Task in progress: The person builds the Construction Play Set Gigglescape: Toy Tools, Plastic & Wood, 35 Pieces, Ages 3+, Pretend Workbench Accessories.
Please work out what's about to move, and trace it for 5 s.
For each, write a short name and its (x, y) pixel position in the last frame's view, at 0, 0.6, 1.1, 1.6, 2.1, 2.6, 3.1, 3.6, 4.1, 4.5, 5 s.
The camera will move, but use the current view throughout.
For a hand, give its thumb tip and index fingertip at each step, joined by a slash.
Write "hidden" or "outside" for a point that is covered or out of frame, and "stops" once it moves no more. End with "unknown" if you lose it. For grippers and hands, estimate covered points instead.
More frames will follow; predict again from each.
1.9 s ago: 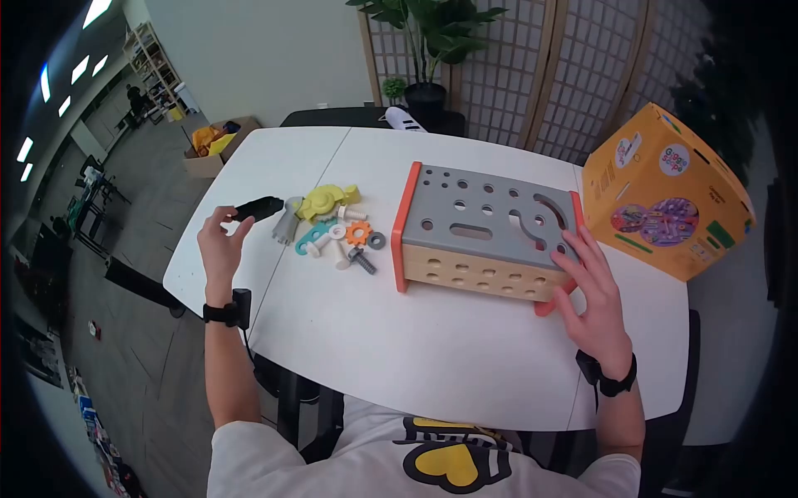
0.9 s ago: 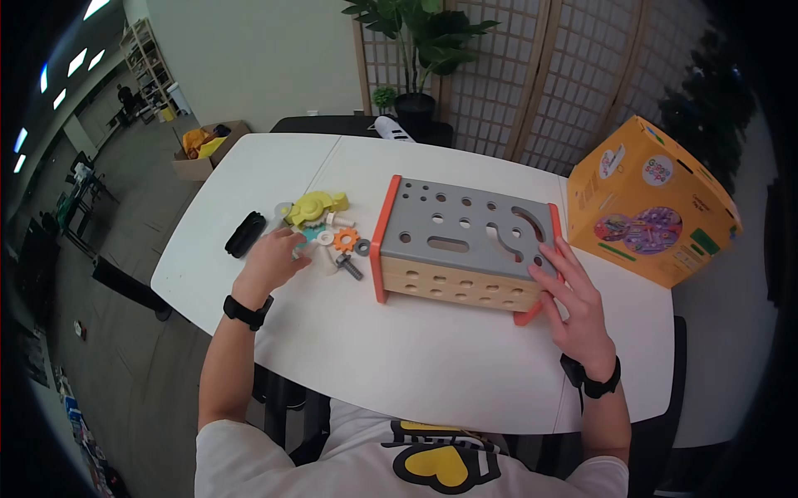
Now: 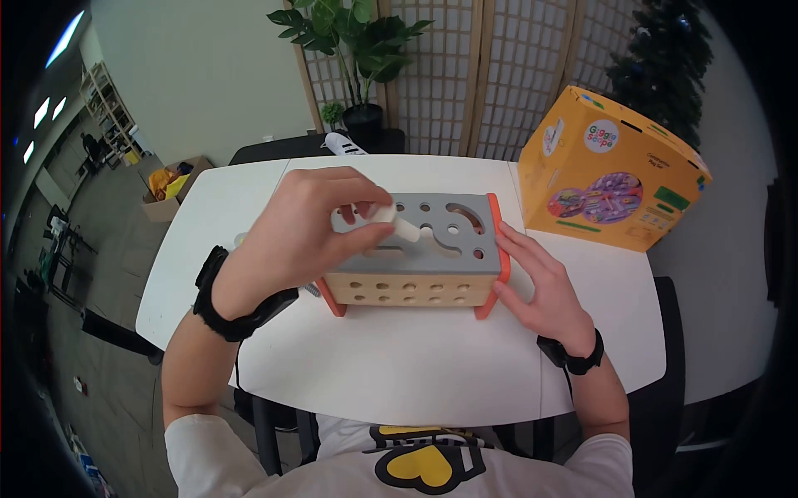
white toy bolt: (395, 223) (478, 242) (485, 246) (485, 246) (486, 246) (482, 249) (483, 248) hidden hidden hidden (489, 249)
left hand: (379, 229)/(380, 203) (487, 238)/(479, 223) (487, 240)/(500, 230) (499, 244)/(509, 235) (485, 244)/(489, 242) (491, 254)/(494, 240) (486, 244)/(479, 243) (479, 242)/(476, 238) (479, 241)/(481, 236) (493, 242)/(495, 235) (485, 249)/(488, 247)

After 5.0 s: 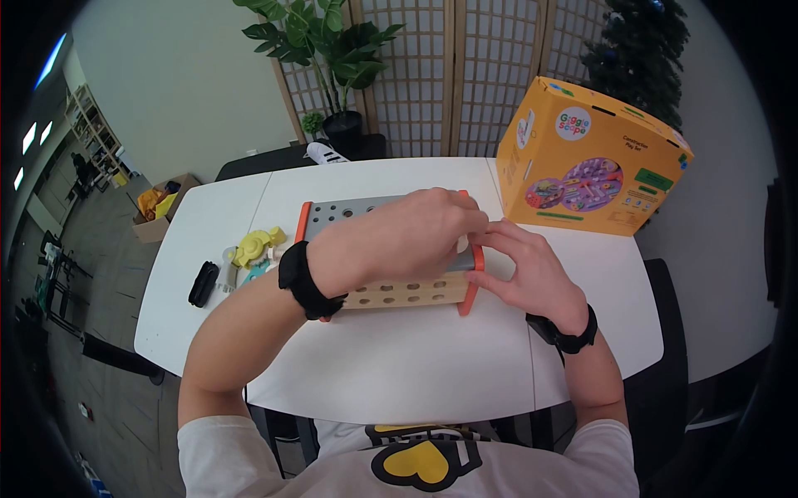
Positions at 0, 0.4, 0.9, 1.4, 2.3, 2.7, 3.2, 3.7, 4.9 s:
left hand: (457, 244)/(460, 243) (454, 247)/(463, 237) (453, 242)/(442, 235) (457, 238)/(461, 230) (461, 250)/(469, 241) (447, 246)/(458, 241) (446, 247)/(448, 236) (448, 243)/(445, 237) (448, 255)/(444, 247)

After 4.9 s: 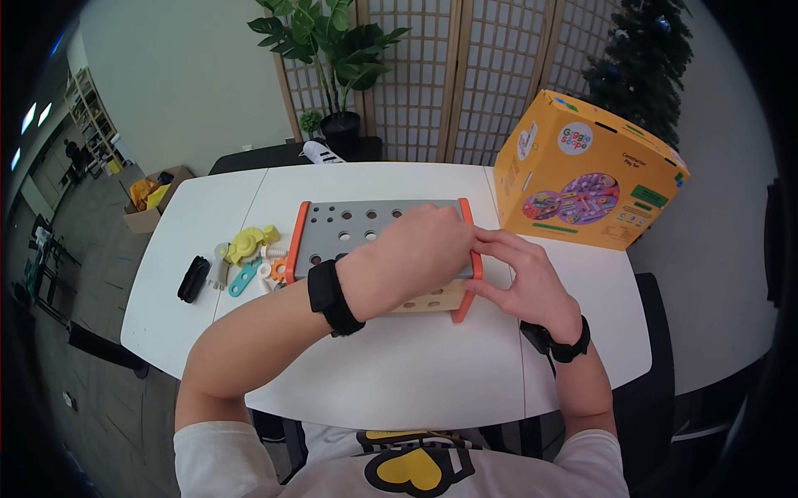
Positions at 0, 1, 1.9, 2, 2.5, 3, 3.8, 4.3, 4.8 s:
wooden toy toolbox with orange ends: (385, 255) (385, 255) (390, 261) (388, 261) (390, 259) (391, 256) (433, 258) (434, 253) (425, 278)
gray toy bolt: hidden hidden (286, 296) (286, 296) (337, 305) (399, 303) (377, 274) stops
left hand: (449, 263)/(444, 254) (451, 265)/(463, 253) (275, 290)/(283, 272) (276, 298)/(287, 279) (328, 325)/(327, 305) (403, 324)/(385, 304) (354, 322)/(394, 311) (353, 304)/(389, 294) (352, 314)/(354, 275)
right hand: (471, 286)/(473, 246) (471, 288)/(473, 246) (474, 327)/(484, 277) (470, 327)/(478, 278) (463, 327)/(475, 280) (457, 329)/(471, 281) (509, 288)/(509, 261) (507, 305)/(509, 255) (517, 256)/(511, 234)

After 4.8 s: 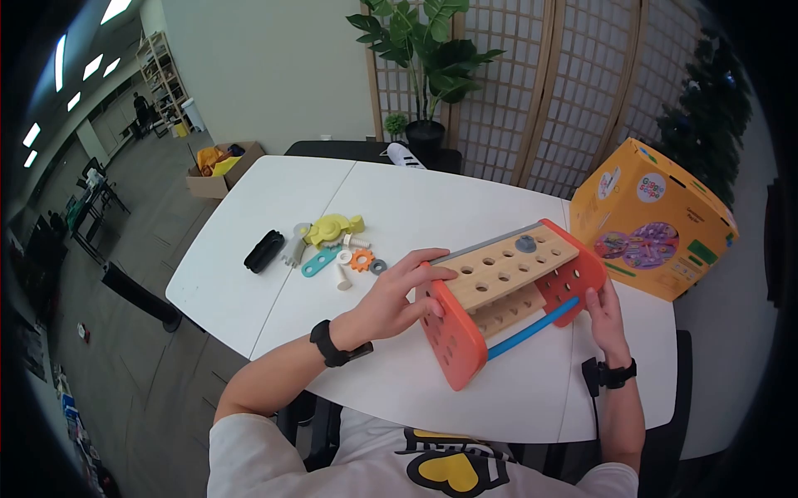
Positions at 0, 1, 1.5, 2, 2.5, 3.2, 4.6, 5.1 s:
gray toy bolt: (526, 244) (526, 244) (526, 244) (526, 244) (526, 244) (474, 282) stops
gray toy nut: (378, 266) (403, 261) (418, 258) (486, 255) (540, 238) (490, 285) (486, 286) (484, 286)
left hand: (446, 313)/(454, 277) (386, 288)/(395, 269) (416, 270)/(422, 255) (479, 264)/(482, 246) (459, 258)/(449, 261) (461, 281)/(448, 279) (468, 283)/(450, 283) (468, 283)/(448, 283)
right hand: (589, 287)/(584, 267) (495, 209)/(489, 202) (498, 246)/(494, 206) (497, 275)/(493, 253) (539, 251)/(545, 238) (493, 295)/(499, 287) (484, 282)/(486, 288) (482, 285)/(487, 300)

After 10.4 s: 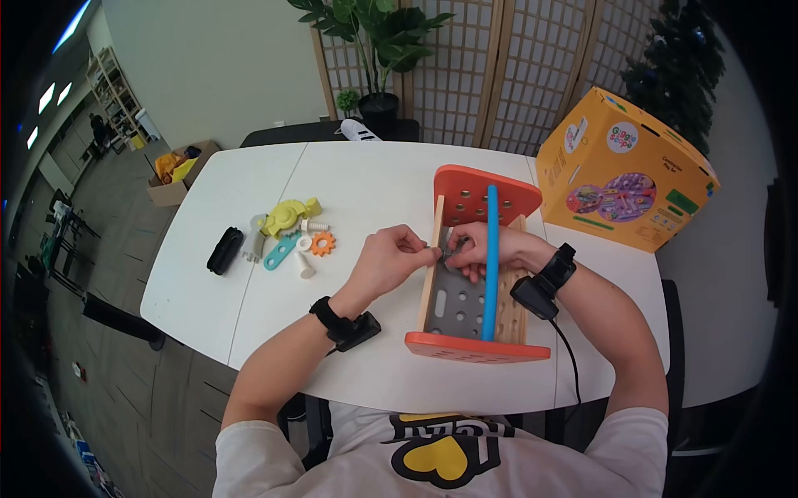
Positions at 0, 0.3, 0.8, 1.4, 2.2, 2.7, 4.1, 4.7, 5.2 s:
wooden toy toolbox with orange ends: (479, 274) (479, 274) (479, 274) (479, 275) (479, 274) (479, 274) (478, 271) (441, 237) (434, 208)
left hand: (432, 254)/(418, 255) (432, 255)/(419, 256) (432, 254)/(420, 255) (432, 255)/(420, 255) (435, 255)/(421, 255) (433, 254)/(420, 256) (425, 354)/(429, 331) (344, 232)/(342, 245) (323, 194)/(350, 204)
right hand: (446, 248)/(456, 265) (448, 246)/(456, 266) (449, 247)/(458, 267) (447, 252)/(452, 259) (445, 255)/(451, 263) (444, 255)/(449, 257) (538, 181)/(532, 183) (523, 181)/(503, 202) (539, 161)/(510, 182)

